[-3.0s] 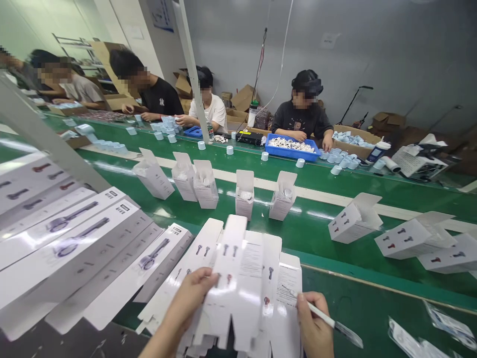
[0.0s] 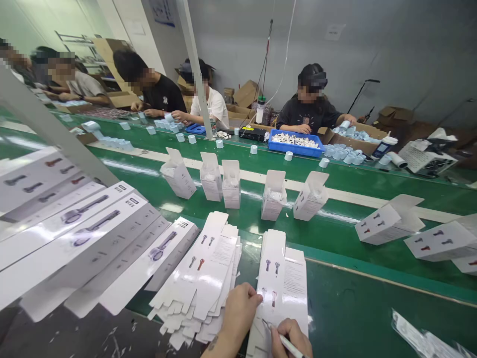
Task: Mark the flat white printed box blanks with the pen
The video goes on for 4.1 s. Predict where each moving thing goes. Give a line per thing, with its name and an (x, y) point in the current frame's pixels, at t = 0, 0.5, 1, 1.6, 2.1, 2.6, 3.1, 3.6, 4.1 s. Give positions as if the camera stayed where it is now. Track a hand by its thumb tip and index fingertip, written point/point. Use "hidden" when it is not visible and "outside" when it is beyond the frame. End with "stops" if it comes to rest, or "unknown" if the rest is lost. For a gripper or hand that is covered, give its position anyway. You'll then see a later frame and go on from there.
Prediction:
white pen: hidden hidden (335, 321) (307, 293) (314, 301) (321, 309) (306, 299) (315, 306) (325, 314)
flat white printed box blank: (281, 294) (281, 294) (254, 284) (209, 266) (209, 266) (209, 266) hidden hidden hidden
flat white printed box blank: hidden hidden hidden (278, 288) (278, 288) (234, 272) (209, 257) stops
flat white printed box blank: hidden hidden hidden hidden hidden (279, 291) (279, 291) (279, 291) (241, 279)
left hand: (255, 297)/(255, 302) (256, 301)/(257, 304) (240, 281)/(233, 295) (255, 292)/(255, 297) (257, 290)/(254, 295) (215, 267)/(214, 274) (260, 291)/(259, 297) (256, 292)/(254, 296) (225, 269)/(227, 274)

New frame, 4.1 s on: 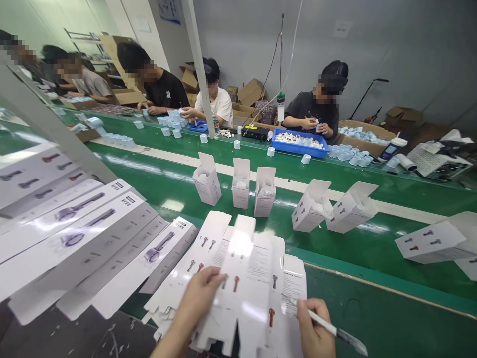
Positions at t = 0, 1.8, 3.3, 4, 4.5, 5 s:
white pen: (330, 327) (321, 320) hidden (307, 313) (319, 322) (334, 332)
flat white printed box blank: (283, 306) (215, 282) (205, 269) hidden hidden hidden
flat white printed box blank: hidden (277, 303) (260, 298) (208, 273) stops
flat white printed box blank: hidden hidden hidden (279, 307) (279, 307) (240, 288)
left hand: (224, 273)/(226, 278) (202, 266)/(201, 270) (241, 279)/(236, 290) (256, 302)/(257, 308) (257, 304)/(258, 307) (225, 275)/(221, 281)

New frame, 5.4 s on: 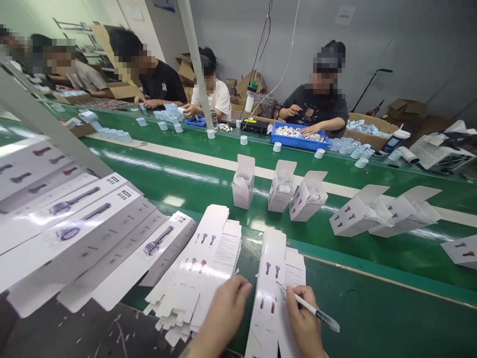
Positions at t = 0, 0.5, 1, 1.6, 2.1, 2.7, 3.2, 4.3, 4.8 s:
white pen: (310, 307) (298, 352) (302, 329) (306, 306) (315, 336) (302, 348) (319, 338) (309, 311) (313, 311)
flat white printed box blank: (277, 300) (277, 300) (280, 301) (206, 266) (206, 266) (206, 266) (206, 266) hidden hidden
flat white printed box blank: hidden hidden hidden (279, 301) (279, 301) (279, 301) (278, 300) (193, 264) (193, 264)
left hand: (243, 281)/(244, 287) (255, 293)/(254, 299) (256, 294)/(258, 296) (215, 265)/(213, 271) (254, 291)/(256, 293) (257, 290)/(258, 290) (256, 286)/(256, 290) (253, 297)/(252, 300) (253, 296)/(250, 301)
right hand: (288, 289)/(290, 299) (281, 328)/(285, 348) unknown

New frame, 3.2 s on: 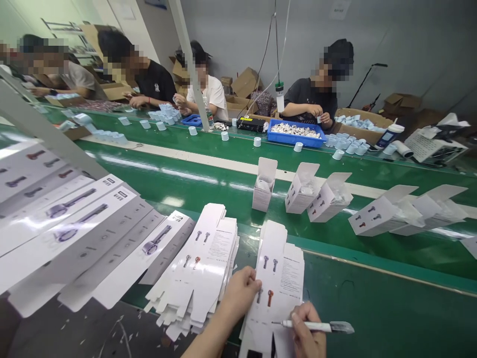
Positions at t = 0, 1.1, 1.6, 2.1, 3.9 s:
white pen: (315, 326) (305, 301) (309, 301) (313, 301) (307, 299)
flat white printed box blank: (276, 292) (192, 260) (192, 260) hidden hidden
flat white printed box blank: hidden (274, 287) (274, 287) (209, 256) hidden
left hand: (254, 280)/(254, 283) (252, 290)/(251, 293) (252, 290)/(249, 294) (193, 253)/(189, 258) (243, 278)/(243, 272)
right hand: (297, 309)/(299, 325) (288, 283)/(288, 293) unknown

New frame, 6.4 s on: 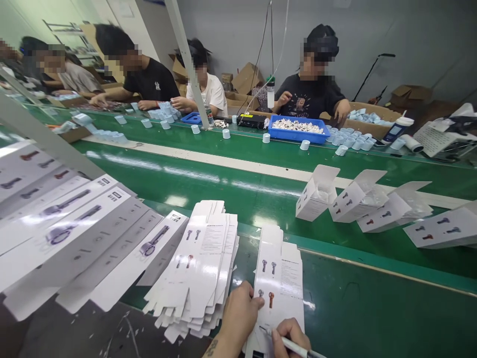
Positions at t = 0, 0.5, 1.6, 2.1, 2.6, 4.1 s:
white pen: (322, 313) (349, 333) hidden (308, 339) (312, 297) (321, 300)
flat white printed box blank: (277, 294) (268, 290) (201, 265) (201, 265) hidden hidden
flat white printed box blank: hidden hidden (278, 293) (278, 293) (194, 260) (190, 244)
flat white printed box blank: hidden hidden hidden hidden (276, 292) (229, 271)
left hand: (256, 302)/(253, 302) (243, 284)/(241, 289) (254, 303)/(253, 299) (255, 303)/(255, 302) (182, 263)/(179, 262) (201, 263)/(198, 272)

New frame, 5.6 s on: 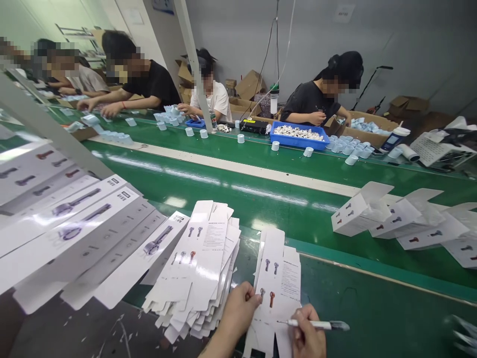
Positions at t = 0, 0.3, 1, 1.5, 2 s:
white pen: (315, 324) (314, 321) (311, 314) (290, 335) hidden
flat white printed box blank: (277, 294) (224, 262) (199, 256) stops
flat white printed box blank: hidden (275, 290) (275, 290) (275, 290) (225, 262)
left hand: (255, 298)/(252, 304) (202, 258)/(200, 269) (250, 294)/(252, 292) (250, 297)/(253, 297) (202, 260)/(198, 271)

